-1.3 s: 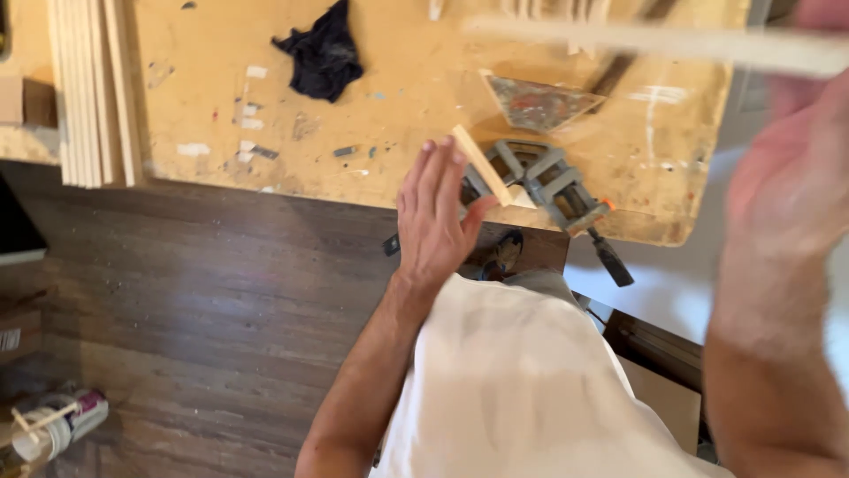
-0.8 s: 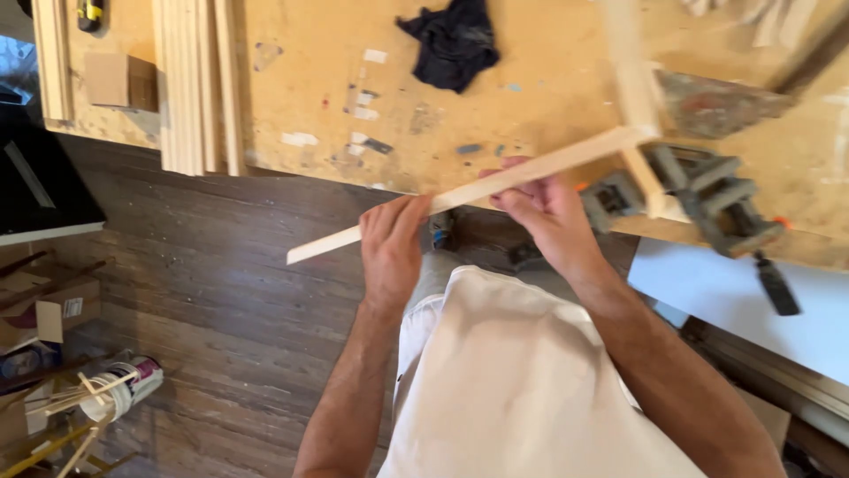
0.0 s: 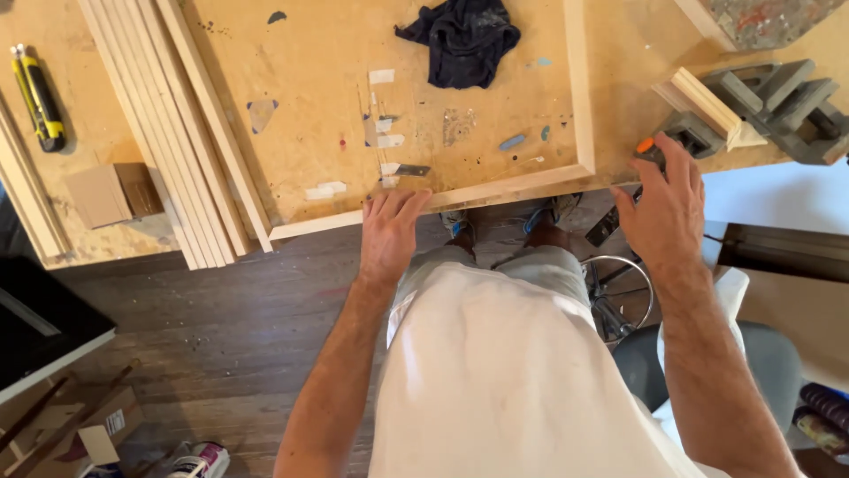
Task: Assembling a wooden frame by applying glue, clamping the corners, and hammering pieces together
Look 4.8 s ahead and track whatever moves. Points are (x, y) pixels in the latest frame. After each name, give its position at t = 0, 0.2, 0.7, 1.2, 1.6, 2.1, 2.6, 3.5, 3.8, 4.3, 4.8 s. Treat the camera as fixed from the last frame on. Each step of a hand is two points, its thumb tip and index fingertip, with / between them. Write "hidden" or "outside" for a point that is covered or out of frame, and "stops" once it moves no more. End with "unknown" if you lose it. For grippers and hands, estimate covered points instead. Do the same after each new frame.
L-shaped wooden frame piece: (484, 190) (486, 186) (521, 182) (521, 182) (521, 182) (521, 182) (521, 182) (521, 182) (521, 182) (521, 182) (476, 193)
black cloth rag: (464, 40) (464, 40) (464, 40) (501, 126) (535, 207) (553, 234) (556, 224) (557, 223) (560, 241) (598, 236) (582, 139)
left hand: (415, 204)/(426, 194) (416, 201)/(427, 191) (413, 154)/(410, 133) unknown
right hand: (616, 190)/(633, 161) (620, 190)/(637, 160) (613, 188)/(622, 173) (565, 212)/(572, 195) (591, 225)/(637, 154) (577, 244)/(574, 237) (604, 218)/(595, 221) (620, 225)/(619, 187) (558, 254)/(570, 231) (604, 229)/(616, 207) (595, 174)/(584, 154)

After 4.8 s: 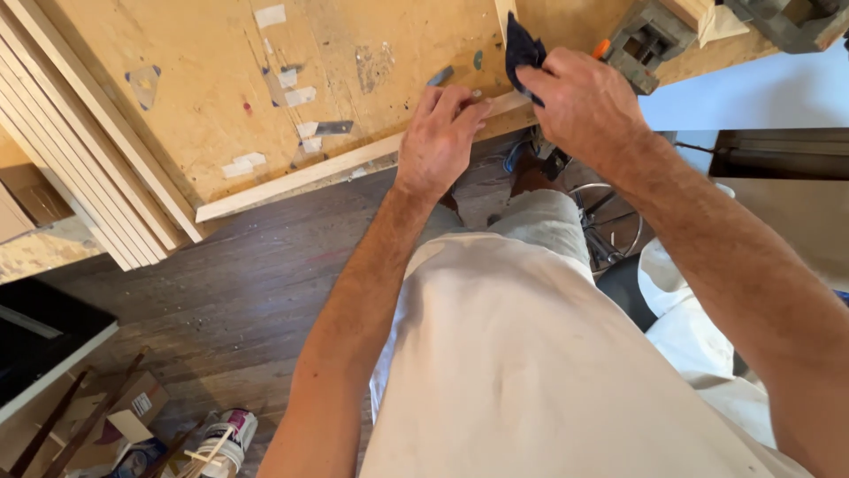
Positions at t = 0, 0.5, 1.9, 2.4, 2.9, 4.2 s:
L-shaped wooden frame piece: (390, 146) (390, 149) (385, 146) (382, 145) (381, 144) (587, 284)
black cloth rag: (525, 56) (588, 140) (536, 84) (532, 82) (547, 97) (667, 169)
left hand: (478, 110)/(484, 104) (482, 113)/(490, 104) (480, 113)/(485, 102) (480, 111)/(485, 103) (480, 111)/(484, 103) (537, 256)/(558, 226)
right hand: (539, 99)/(522, 76) (581, 118)/(590, 119) (546, 94)/(528, 85) (550, 92)/(526, 82) (554, 102)/(540, 93) (674, 174)/(654, 141)

